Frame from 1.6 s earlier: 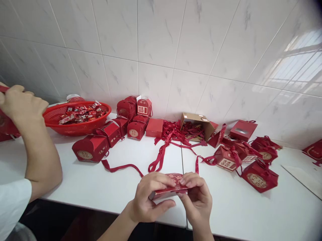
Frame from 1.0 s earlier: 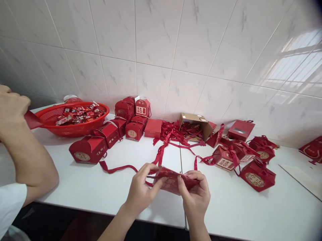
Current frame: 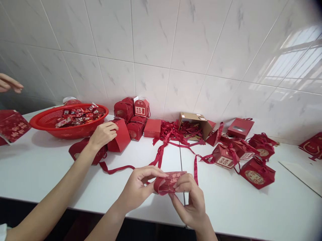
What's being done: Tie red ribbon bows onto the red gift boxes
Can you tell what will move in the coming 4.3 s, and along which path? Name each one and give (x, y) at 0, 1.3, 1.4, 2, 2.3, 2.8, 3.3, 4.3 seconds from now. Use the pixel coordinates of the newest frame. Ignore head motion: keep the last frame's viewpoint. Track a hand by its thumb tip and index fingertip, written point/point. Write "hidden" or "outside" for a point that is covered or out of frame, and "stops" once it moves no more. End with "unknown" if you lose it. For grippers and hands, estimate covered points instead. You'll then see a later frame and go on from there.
red floral gift box: (170, 183) (170, 181) (170, 180) (167, 191) (163, 186) (161, 180) (165, 199) (273, 165)
plain red gift box: (119, 136) (119, 136) (119, 136) (119, 136) (119, 136) (119, 136) (119, 136) (161, 186)
left hand: (162, 181)/(168, 180) (163, 200)/(169, 198) (162, 202)/(167, 200) (158, 196)/(164, 186) (156, 193)/(161, 184) (155, 187)/(155, 186) (157, 181)/(152, 166) (153, 181)/(147, 163)
right hand: (175, 192)/(177, 193) (175, 197)/(179, 204) (174, 197)/(180, 206) (172, 198)/(174, 193) (171, 197)/(164, 191) (170, 193)/(163, 188) (178, 187)/(176, 186) (167, 183)/(172, 165)

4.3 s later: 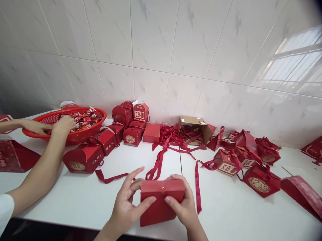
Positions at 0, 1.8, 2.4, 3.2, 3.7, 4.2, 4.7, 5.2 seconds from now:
plain red gift box: (161, 201) (165, 191) (180, 186) (177, 185) (175, 182) (174, 196) (175, 200) (174, 206)
red handle strap: hidden (212, 137) (214, 228) (214, 218) (206, 203) (210, 168) (198, 166) (203, 176)
left hand: (152, 194)/(145, 173) (160, 177)/(157, 177) (177, 183)/(182, 180) (174, 187)/(182, 181) (173, 188)/(183, 182) (180, 193)/(193, 188) (175, 181)/(183, 177) (174, 182)/(181, 176)
right hand: (167, 196)/(172, 175) (198, 142)/(199, 143) (193, 187)/(192, 191) (188, 182)/(187, 185) (188, 183)/(186, 186) (190, 188)/(187, 192) (183, 179)/(180, 186) (186, 181)/(181, 183)

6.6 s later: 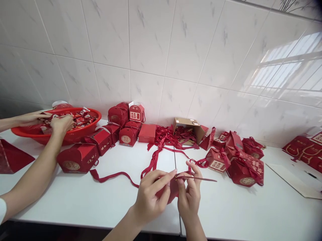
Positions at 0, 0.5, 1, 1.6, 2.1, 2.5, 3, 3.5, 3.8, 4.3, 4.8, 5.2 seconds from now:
plain red gift box: (171, 190) (170, 192) (168, 196) (164, 185) (162, 185) (160, 184) (161, 188) (161, 185) (162, 188) (161, 186) (161, 185) (161, 192)
red handle strap: (196, 178) (198, 190) (190, 172) (182, 188) (180, 193) (181, 194) (179, 199) (179, 200) (179, 204) (175, 205) (174, 202) (171, 187)
left hand: (166, 181)/(177, 171) (170, 185)/(174, 171) (171, 188)/(170, 189) (172, 196)/(170, 198) (171, 195)/(170, 198) (171, 193)/(170, 196) (167, 193)/(167, 196) (167, 196)/(167, 200) (166, 196)/(168, 198) (166, 195)/(167, 198) (165, 191)/(168, 194) (160, 183)/(161, 184)
right hand: (182, 179)/(176, 179) (179, 179)/(185, 178) (185, 183)/(192, 185) (182, 182)/(176, 179) (185, 188)/(180, 185) (184, 191)/(178, 191) (183, 197)/(175, 199) (178, 198)/(173, 201) (181, 205)/(174, 206) (173, 202)/(171, 187) (169, 198)/(167, 192) (174, 193)/(174, 171)

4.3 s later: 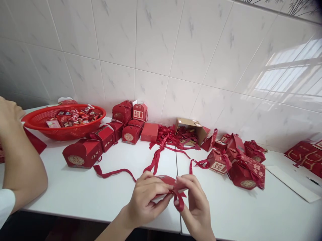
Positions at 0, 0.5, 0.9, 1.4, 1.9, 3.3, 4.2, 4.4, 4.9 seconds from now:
plain red gift box: (165, 183) (165, 182) (164, 190) (167, 192) (207, 149) stops
plain red gift box: (149, 133) (149, 133) (149, 133) (149, 133) (150, 131) (156, 164) (154, 165) (155, 165) (155, 160)
red handle strap: (179, 202) (177, 199) (174, 185) (175, 172) hidden hidden hidden hidden hidden
left hand: (170, 192)/(171, 194) (169, 188)/(171, 191) (164, 180)/(164, 181) (164, 174)/(163, 172) (147, 140)/(149, 131) (153, 153)/(150, 149) (153, 154)/(151, 158) (154, 154)/(152, 158) (163, 161)/(165, 160)
right hand: (177, 199)/(175, 184) (173, 195)/(170, 189) (177, 191)/(177, 169) (176, 186)/(172, 169) (202, 147)/(204, 150) (179, 143)/(177, 147) (182, 138)/(183, 137) (182, 138)/(183, 138) (187, 160)/(188, 158)

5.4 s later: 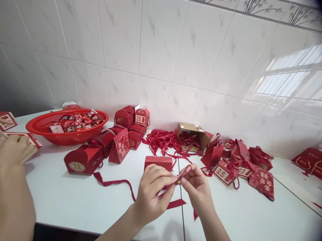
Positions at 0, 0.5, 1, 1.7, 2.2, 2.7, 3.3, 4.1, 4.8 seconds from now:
plain red gift box: (158, 165) (158, 165) (158, 165) (158, 165) (158, 165) (158, 165) (159, 180) (159, 183) (166, 177)
red handle strap: (180, 176) (176, 181) (169, 213) (161, 207) (159, 224) (158, 203) (156, 177) (157, 178) (159, 180)
left hand: (173, 182)/(180, 183) (164, 180)/(171, 179) (166, 192)/(174, 189) (161, 189)/(167, 194) (163, 200)/(164, 207) (155, 185)/(155, 178) (159, 168)/(158, 169) (159, 168)/(159, 173) (155, 175)/(155, 189)
right hand: (181, 180)/(183, 175) (175, 189)/(178, 186) (179, 195)/(171, 201) (175, 192)/(165, 197) (166, 209)/(163, 200) (168, 191)/(166, 193) (163, 172)/(162, 173) (165, 171)/(164, 172) (171, 175)/(174, 176)

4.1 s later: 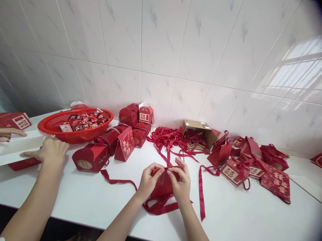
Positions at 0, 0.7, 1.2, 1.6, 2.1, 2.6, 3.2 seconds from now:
plain red gift box: (164, 183) (170, 178) (169, 181) (167, 187) (165, 193) (166, 194) (159, 215)
red handle strap: (162, 177) (163, 180) (148, 173) (155, 188) (155, 188) (156, 191) (158, 196)
left hand: (164, 167)/(164, 172) (160, 175)/(160, 189) (147, 173)/(140, 160) (150, 181)/(161, 181) (157, 184)/(162, 183) (157, 188)/(164, 188) (157, 194)/(162, 183)
right hand: (170, 170)/(169, 172) (176, 176)/(179, 177) (172, 185)/(174, 188) (169, 190)/(170, 193) (168, 190)/(170, 191) (169, 189)/(171, 191) (168, 192)/(176, 202)

